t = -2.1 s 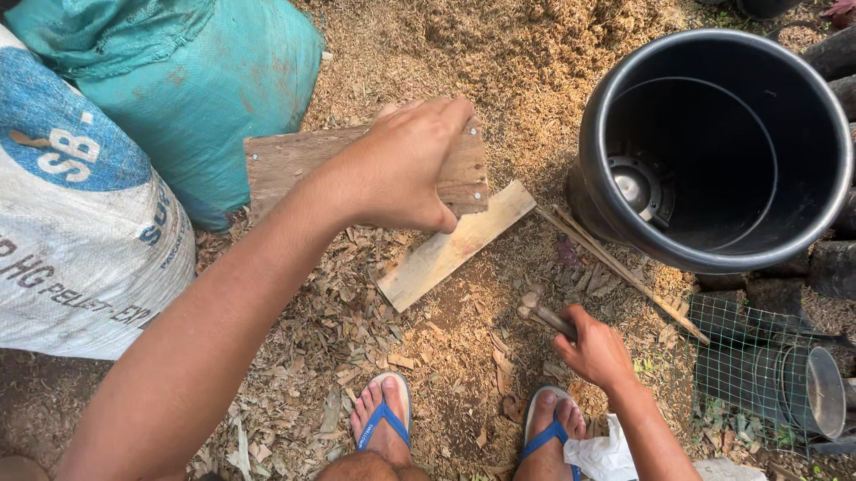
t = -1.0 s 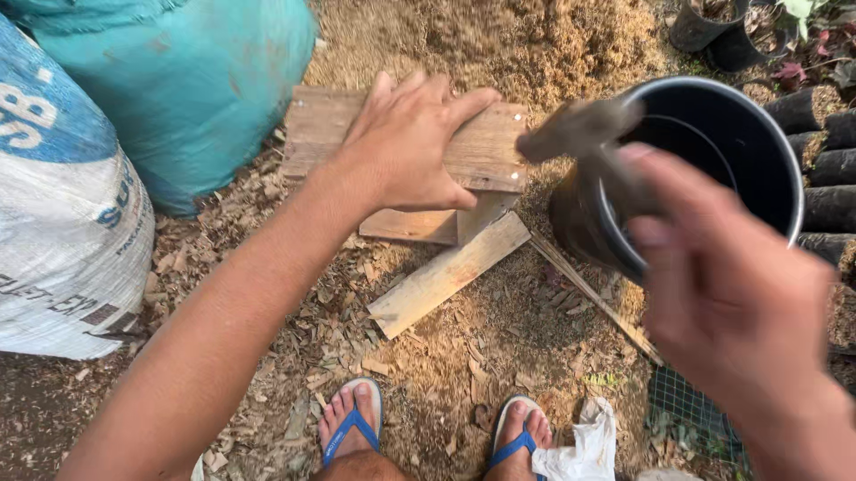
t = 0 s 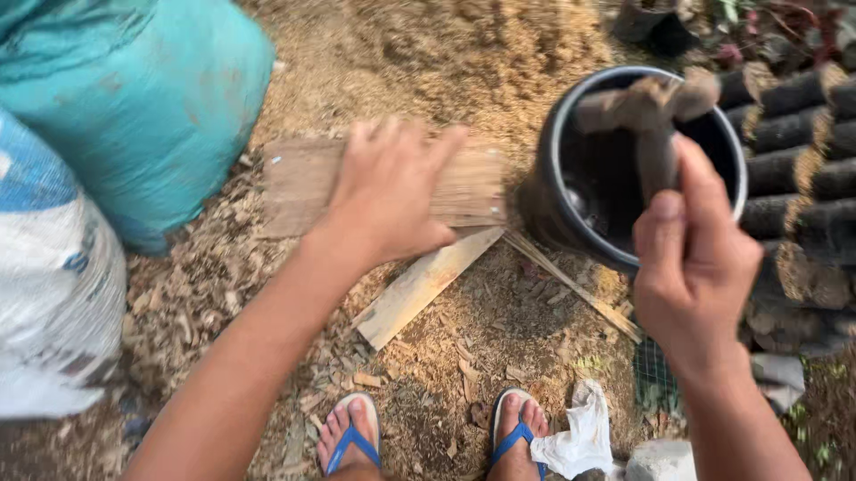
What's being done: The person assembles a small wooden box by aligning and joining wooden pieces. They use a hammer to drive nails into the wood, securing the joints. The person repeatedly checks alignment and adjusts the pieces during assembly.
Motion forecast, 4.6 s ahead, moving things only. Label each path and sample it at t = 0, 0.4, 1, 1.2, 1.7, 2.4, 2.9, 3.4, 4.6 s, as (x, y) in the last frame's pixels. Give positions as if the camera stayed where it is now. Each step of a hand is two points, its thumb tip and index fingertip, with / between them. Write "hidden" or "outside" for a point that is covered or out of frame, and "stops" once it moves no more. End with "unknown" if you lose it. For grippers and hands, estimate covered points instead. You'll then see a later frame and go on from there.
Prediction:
hammer: (651, 134) (556, 356) (591, 338) stops
white plastic bag of nails: (578, 434) (578, 434) (577, 434) (574, 429) (519, 322) (512, 307) stops
nailed wooden frame: (385, 187) (448, 200) (415, 205) (422, 203) (430, 194) (400, 192) (383, 215) (338, 202) (347, 201)
short brown wooden board: (424, 246) (442, 251) (422, 253) (429, 253) (456, 246) (439, 246) (435, 263) hidden (428, 248)
small metal nail: hidden hidden hidden hidden hidden hidden hidden (539, 321) (456, 171)
left hand: (448, 241)/(457, 135) (460, 228)/(436, 138) (420, 200)/(394, 182) (424, 189)/(402, 174) (450, 182)/(441, 133) (459, 195)/(446, 138) (454, 218)/(438, 155) (465, 205)/(440, 141) (456, 179)/(457, 176)
right hand: (650, 209)/(657, 160) (534, 355)/(546, 339) (593, 456)/(594, 427) (610, 430)/(605, 412) (547, 295)/(543, 282) (496, 314)/(497, 307) (518, 306)/(508, 292) (513, 297)/(512, 288) (470, 173)/(475, 151)

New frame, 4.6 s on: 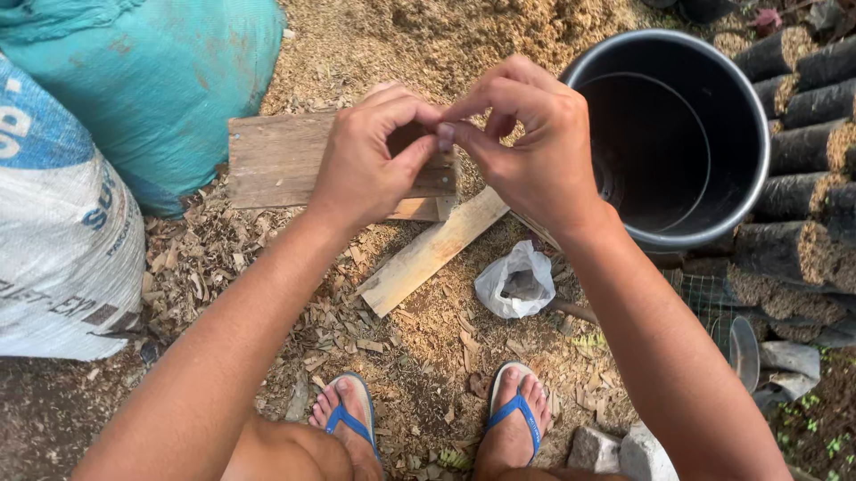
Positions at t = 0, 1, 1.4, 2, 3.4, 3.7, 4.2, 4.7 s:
hammer: (572, 310) (574, 294) (566, 298) (557, 350) (493, 84) (490, 85) (529, 57) (511, 77)
nailed wooden frame: (334, 160) (397, 166) (377, 158) (344, 152) (358, 151) (361, 151) (349, 150) (355, 154)
small metal nail: (440, 130) (437, 129) (436, 118) (453, 115) (474, 120) stops
left hand: (444, 140)/(444, 137) (428, 130)/(427, 126) (426, 121)/(425, 121) (448, 120)/(446, 123) (479, 127)/(471, 129) (478, 128)/(471, 133) (467, 129)/(459, 131) (471, 128)/(465, 130)
right hand: (452, 131)/(456, 107) (550, 293)/(564, 277) (552, 314)/(559, 292) (572, 361)/(562, 355) (535, 118)/(522, 57) (545, 98)/(527, 33) (564, 114)/(558, 54) (545, 131)/(530, 57)

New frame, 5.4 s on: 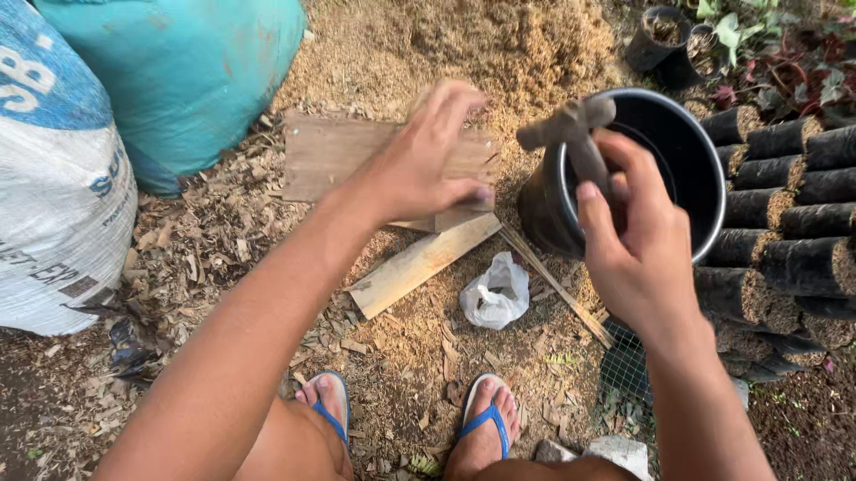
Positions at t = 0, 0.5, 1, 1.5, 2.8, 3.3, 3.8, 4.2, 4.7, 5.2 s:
hammer: (579, 144) (575, 132) (538, 133) (606, 99) (611, 105) (513, 135) (599, 120) (578, 142) (603, 147) (716, 135)
nailed wooden frame: (388, 163) (397, 159) (394, 158) (398, 158) (397, 155) (402, 158) (412, 156) (413, 157) (428, 158) (424, 159)
left hand: (491, 184)/(485, 121) (460, 219)/(476, 116) (451, 220)/(475, 116) (450, 218)/(474, 117) (453, 217)/(472, 115) (455, 226)/(479, 125) (462, 220)/(490, 121) (459, 221)/(489, 128) (472, 225)/(511, 126) (467, 228)/(506, 131)
right hand: (598, 188)/(605, 148) (591, 184)/(589, 140) (586, 161)/(584, 113) (619, 147)/(623, 101) (594, 171)/(599, 122) (558, 146)/(553, 86) (612, 186)/(617, 142) (600, 200)/(607, 160) (620, 196)/(636, 154) (660, 216)/(689, 182)

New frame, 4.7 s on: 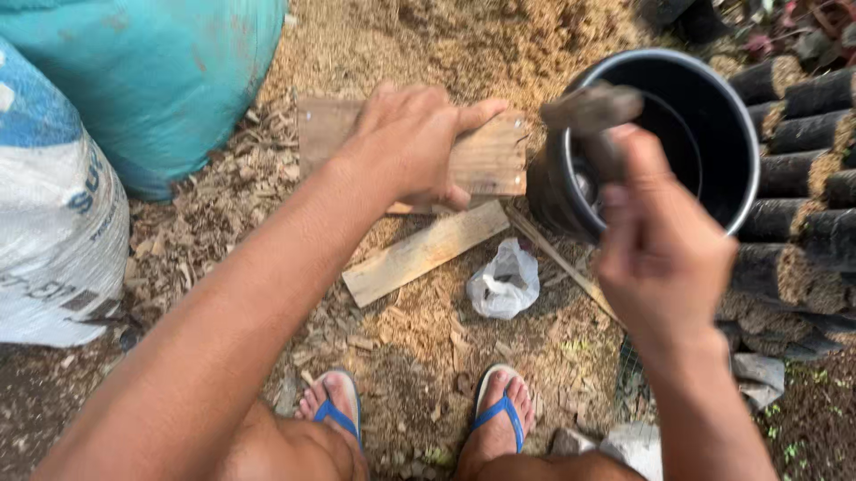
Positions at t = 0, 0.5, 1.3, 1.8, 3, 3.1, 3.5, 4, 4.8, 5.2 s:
hammer: (597, 127) (737, 100) (785, 122) (561, 142) (524, 155) (536, 145) (501, 323) (488, 346) stops
nailed wooden frame: (411, 147) (407, 148) (408, 152) (405, 150) (379, 154) (378, 151) (384, 163) (428, 216) (370, 234) (400, 190)
short brown wooden board: hidden hidden hidden hidden (406, 214) (406, 213) (463, 196) (593, 156) (637, 239) (586, 159)
left hand: (464, 217)/(501, 103) (459, 221)/(496, 109) (460, 221)/(498, 108) (456, 222)/(489, 113) (433, 223)/(456, 109) (430, 220)/(448, 108) (448, 231)/(450, 116) (343, 315)/(311, 141) (182, 285)/(155, 162) (359, 252)/(313, 120)
right hand: (625, 180)/(642, 129) (675, 200)/(709, 158) (692, 196)/(735, 138) (614, 203)/(617, 171) (555, 190)/(558, 135) (559, 196)/(561, 142) (505, 340)/(513, 337) (506, 299)/(545, 256) (578, 274)/(633, 169) (528, 225)/(552, 91)

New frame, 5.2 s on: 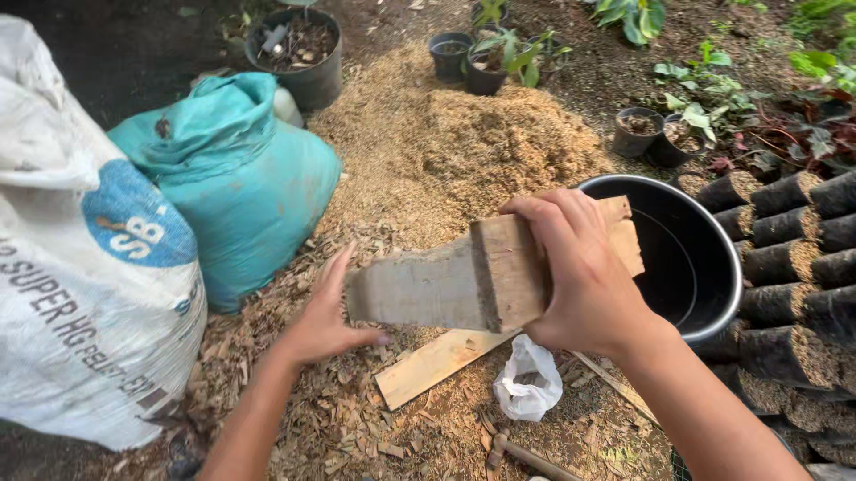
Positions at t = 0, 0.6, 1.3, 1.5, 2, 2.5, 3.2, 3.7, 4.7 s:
nailed wooden frame: (421, 287) (433, 295) (437, 297) (436, 297) (468, 296) (462, 295) (462, 295) (449, 295) (443, 328)
short brown wooden board: (559, 257) (480, 272) (491, 280) (483, 273) (511, 281) (486, 271) (498, 262) (489, 280) (539, 347)
left hand: (390, 348)/(358, 245) (450, 317)/(423, 265) (459, 318)/(429, 262) (472, 320)/(440, 268) (477, 316)/(446, 266) (481, 305)/(440, 257) (478, 309)/(439, 261) (475, 320)/(438, 271) (473, 374)/(464, 311)
right hand: (517, 304)/(510, 210) (456, 306)/(421, 242) (460, 306)/(444, 246) (469, 305)/(433, 240) (499, 315)/(483, 255) (476, 297)/(463, 238) (488, 285)/(465, 240) (478, 312)/(457, 249) (537, 357)/(548, 283)

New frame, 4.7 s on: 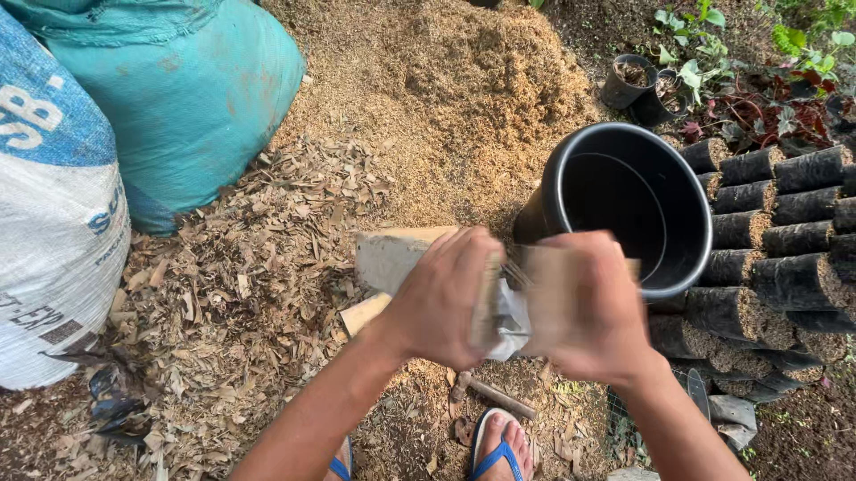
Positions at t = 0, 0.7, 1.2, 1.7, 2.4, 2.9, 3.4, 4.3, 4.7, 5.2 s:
hammer: (487, 393) (487, 393) (487, 393) (486, 393) (485, 394) outside outside outside outside outside
nailed wooden frame: (412, 263) (388, 222) (355, 200) (338, 244) stops
short brown wooden board: (572, 297) (620, 312) (585, 353) (513, 363) (471, 368) (605, 459) outside outside outside outside
left hand: (472, 316)/(472, 250) (438, 274)/(425, 239) (459, 341)/(460, 305) (492, 413)/(484, 346) (440, 385)/(502, 392) (547, 463)/(581, 421) outside outside stops
right hand: (568, 307)/(594, 228) (632, 319)/(607, 248) (618, 348)/(585, 295) (534, 331)/(510, 316) (490, 395)/(495, 369) outside outside outside outside outside

